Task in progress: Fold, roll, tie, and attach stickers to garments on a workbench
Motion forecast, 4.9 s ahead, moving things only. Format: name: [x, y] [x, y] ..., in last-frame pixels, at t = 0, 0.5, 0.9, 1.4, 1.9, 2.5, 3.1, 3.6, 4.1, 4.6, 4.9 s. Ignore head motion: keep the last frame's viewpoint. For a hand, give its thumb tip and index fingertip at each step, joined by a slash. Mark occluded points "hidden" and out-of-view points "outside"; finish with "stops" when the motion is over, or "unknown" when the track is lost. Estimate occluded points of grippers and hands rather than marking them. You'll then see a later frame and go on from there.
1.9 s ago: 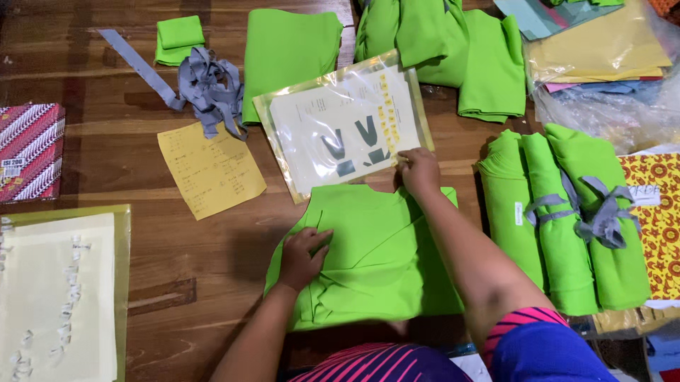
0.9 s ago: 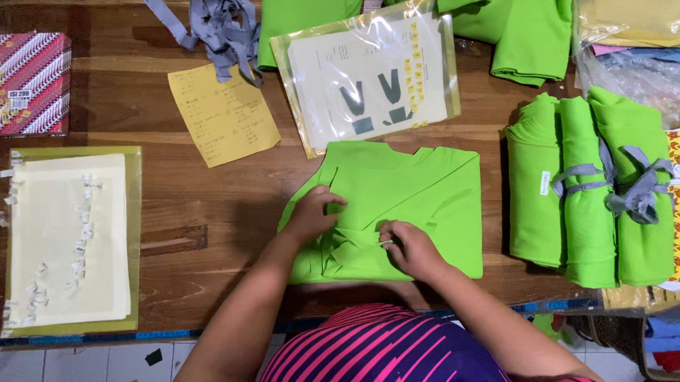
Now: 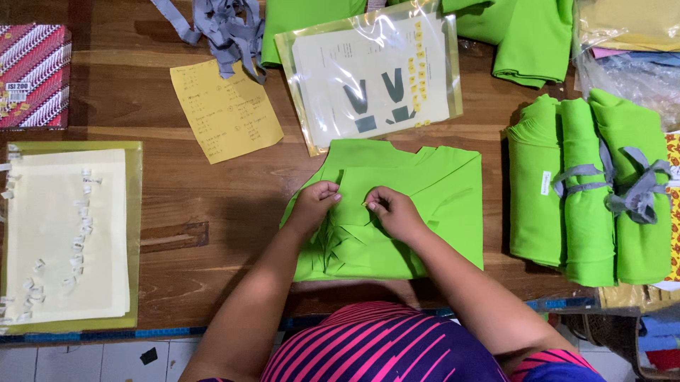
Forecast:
small yellow sticker: [368, 205] [356, 212] [365, 198] [354, 221] [358, 216] [362, 214] [363, 208] stops
small yellow sticker: hidden hidden hidden hidden hidden hidden hidden hidden [416, 114] [392, 189] [392, 204]
left hand: [337, 194]/[338, 187] [331, 200]/[335, 184] [329, 210]/[340, 190] [336, 220]/[344, 197] [341, 240]/[352, 208] [342, 229]/[354, 215] [327, 225]/[342, 212] [323, 224]/[337, 213] [325, 229]/[336, 223] [345, 229]/[352, 217] [340, 233]/[347, 221]
right hand: [370, 205]/[369, 203] [360, 221]/[357, 213] [369, 207]/[369, 199] [353, 231]/[355, 215] [357, 228]/[362, 211] [360, 226]/[366, 209] [366, 208]/[367, 205] [410, 142]/[409, 139] [418, 112]/[418, 112] [400, 196]/[396, 189] [410, 222]/[401, 215]

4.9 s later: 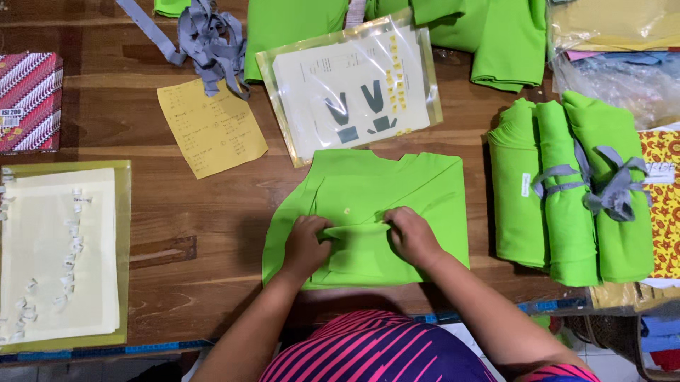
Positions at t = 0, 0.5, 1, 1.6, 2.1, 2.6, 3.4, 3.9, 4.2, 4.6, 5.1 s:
small yellow sticker: [375, 211] [377, 234] [378, 221] [383, 212] [384, 214] hidden hidden hidden hidden hidden hidden
small yellow sticker: hidden hidden hidden hidden hidden hidden hidden hidden hidden [412, 127] [388, 149]
left hand: [325, 241]/[331, 229] [333, 247]/[336, 255] [329, 211]/[317, 199] [376, 231]/[371, 216] [365, 216]/[366, 214] [368, 220]/[368, 220] [353, 208]/[346, 197] [329, 198]/[335, 183] [324, 210]/[331, 177] stops
right hand: [394, 227]/[384, 221] [382, 237]/[382, 232] [378, 232]/[381, 228] [378, 218]/[383, 212] [381, 218]/[386, 214] [379, 219]/[380, 217] [384, 220]/[387, 219] [387, 269]/[382, 258] [391, 221]/[387, 213] [414, 134]/[411, 124] [398, 156]/[395, 156]

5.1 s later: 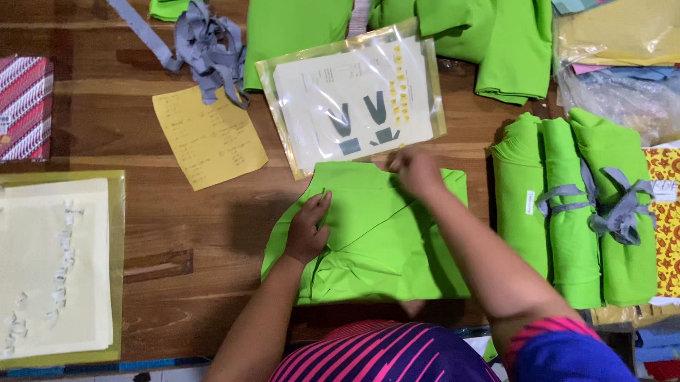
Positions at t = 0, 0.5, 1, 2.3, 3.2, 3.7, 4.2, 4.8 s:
small yellow sticker: [390, 163] [356, 220] [354, 226] [354, 226] hidden hidden hidden hidden
small yellow sticker: hidden hidden [408, 149] [384, 224] hidden hidden hidden hidden
left hand: [323, 225]/[332, 192] [319, 219]/[330, 192] [321, 220]/[330, 193] [321, 220]/[325, 187] [339, 223]/[328, 197] [363, 227]/[358, 210] [365, 231]/[362, 216] [350, 222]/[345, 204]
right hand: [400, 170]/[397, 170] [356, 225]/[358, 220] [407, 149]/[406, 140] [380, 242]/[385, 233] [355, 223]/[353, 212] [363, 226]/[367, 219] [371, 224]/[373, 223] [377, 221]/[376, 222]

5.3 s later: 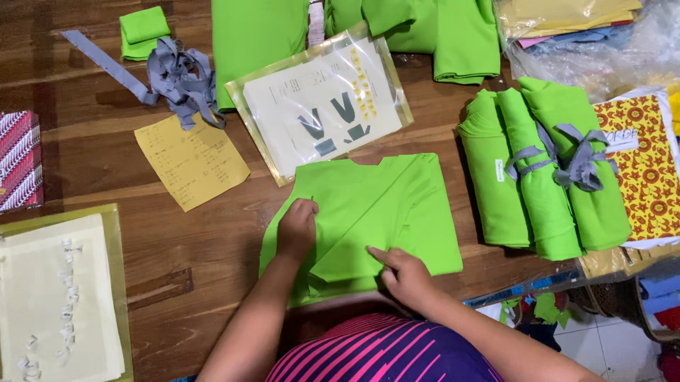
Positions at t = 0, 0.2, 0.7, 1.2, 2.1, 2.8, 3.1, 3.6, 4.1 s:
small yellow sticker: hidden hidden hidden [370, 117] [338, 215] [335, 222] stops
small yellow sticker: hidden hidden hidden hidden hidden hidden hidden [369, 108] [363, 244]
right hand: [385, 268]/[372, 250] [386, 262]/[384, 264] [374, 128]/[370, 117] [373, 124]/[372, 123] [333, 229]/[340, 216] [343, 206]/[346, 198] [373, 119]/[369, 113] [374, 121]/[372, 118] [363, 251]/[362, 248]

